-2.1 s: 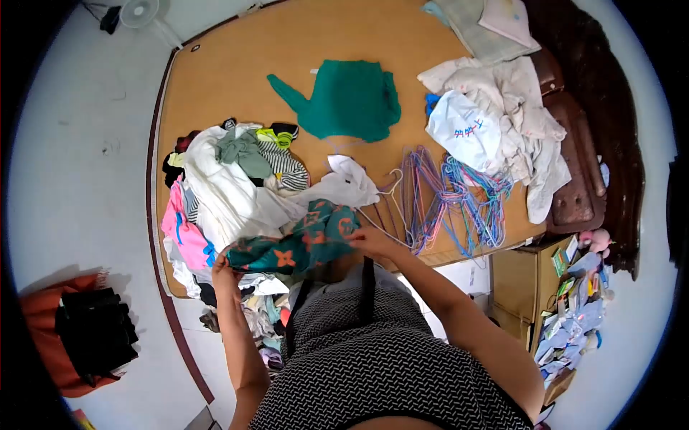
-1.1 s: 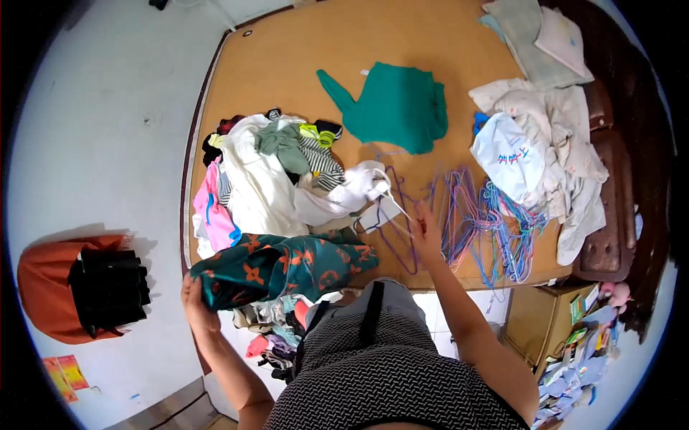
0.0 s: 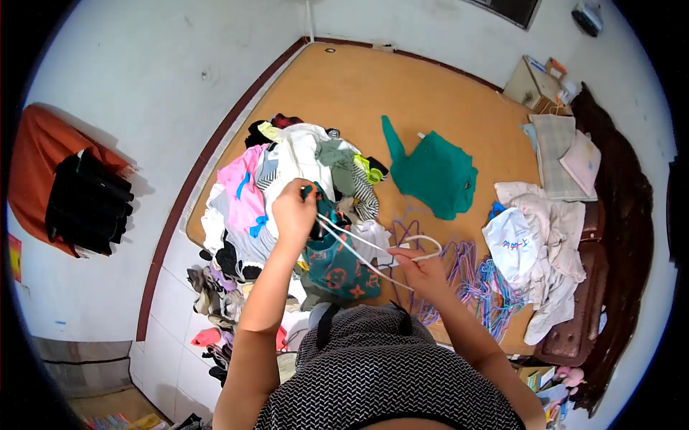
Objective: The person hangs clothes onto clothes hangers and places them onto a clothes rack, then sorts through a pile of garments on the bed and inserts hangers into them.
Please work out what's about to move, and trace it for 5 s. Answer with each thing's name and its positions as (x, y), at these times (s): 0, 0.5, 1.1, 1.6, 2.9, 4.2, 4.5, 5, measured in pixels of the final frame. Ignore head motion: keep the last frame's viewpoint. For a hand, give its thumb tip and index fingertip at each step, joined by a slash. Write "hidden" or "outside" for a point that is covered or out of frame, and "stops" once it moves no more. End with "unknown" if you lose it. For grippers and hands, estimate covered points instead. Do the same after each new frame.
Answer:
teal shirt with orange pattern: (338, 263) (364, 173) (382, 219) (403, 248) (431, 218) (448, 173) stops
white clothes hanger: (371, 250) (390, 230) (401, 213) (432, 221) (461, 162) (406, 212) stops
white T-shirt with cartoon print: (371, 239) (371, 239) (371, 239) (371, 239) (355, 238) (390, 241) (405, 199) (415, 250)
left hand: (311, 192)/(310, 187) (324, 211)/(317, 195) (342, 240)/(329, 221) (332, 233)/(329, 220) (349, 242)/(349, 235) (367, 244)/(377, 255) (361, 207)/(382, 205) (418, 245)/(427, 235)
right hand: (398, 258)/(391, 251) (429, 188)/(415, 178) (398, 200)/(394, 199) (451, 210)/(450, 210) (461, 168)/(463, 162) (400, 215)/(394, 218) (387, 270)/(381, 261) (417, 255)/(423, 245)

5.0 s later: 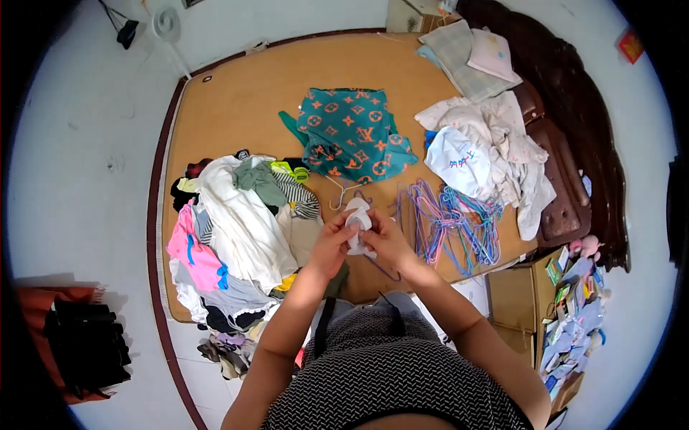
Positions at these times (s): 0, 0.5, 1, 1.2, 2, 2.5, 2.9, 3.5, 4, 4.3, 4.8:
white T-shirt with cartoon print: (358, 226) (358, 257) (339, 285) (337, 278) (330, 251) (324, 257) (299, 200) (342, 179) (368, 237) (367, 233) (341, 83)
light blue clothes hanger: hidden hidden hidden hidden (436, 198) (365, 241) (351, 216) (360, 182) (400, 192) (378, 139) (351, 84)
left hand: (352, 225)/(358, 209) (346, 241)/(348, 233) (292, 271)/(300, 283) (292, 276)/(298, 278) (311, 224)/(310, 230) (294, 217)/(293, 208) (292, 224)/(276, 213) (333, 250)/(326, 242) (297, 230)/(292, 217) (300, 243)/(296, 231) (295, 259)/(289, 252)
right hand: (358, 233)/(360, 220) (385, 235)/(389, 227) (413, 240)/(413, 241) (420, 233)/(421, 235) (431, 205)/(437, 189) (385, 241)/(374, 241) (369, 202)/(352, 204) (362, 172)/(356, 164) (406, 197)/(401, 200) (396, 177)/(396, 182) (354, 86)/(348, 81)

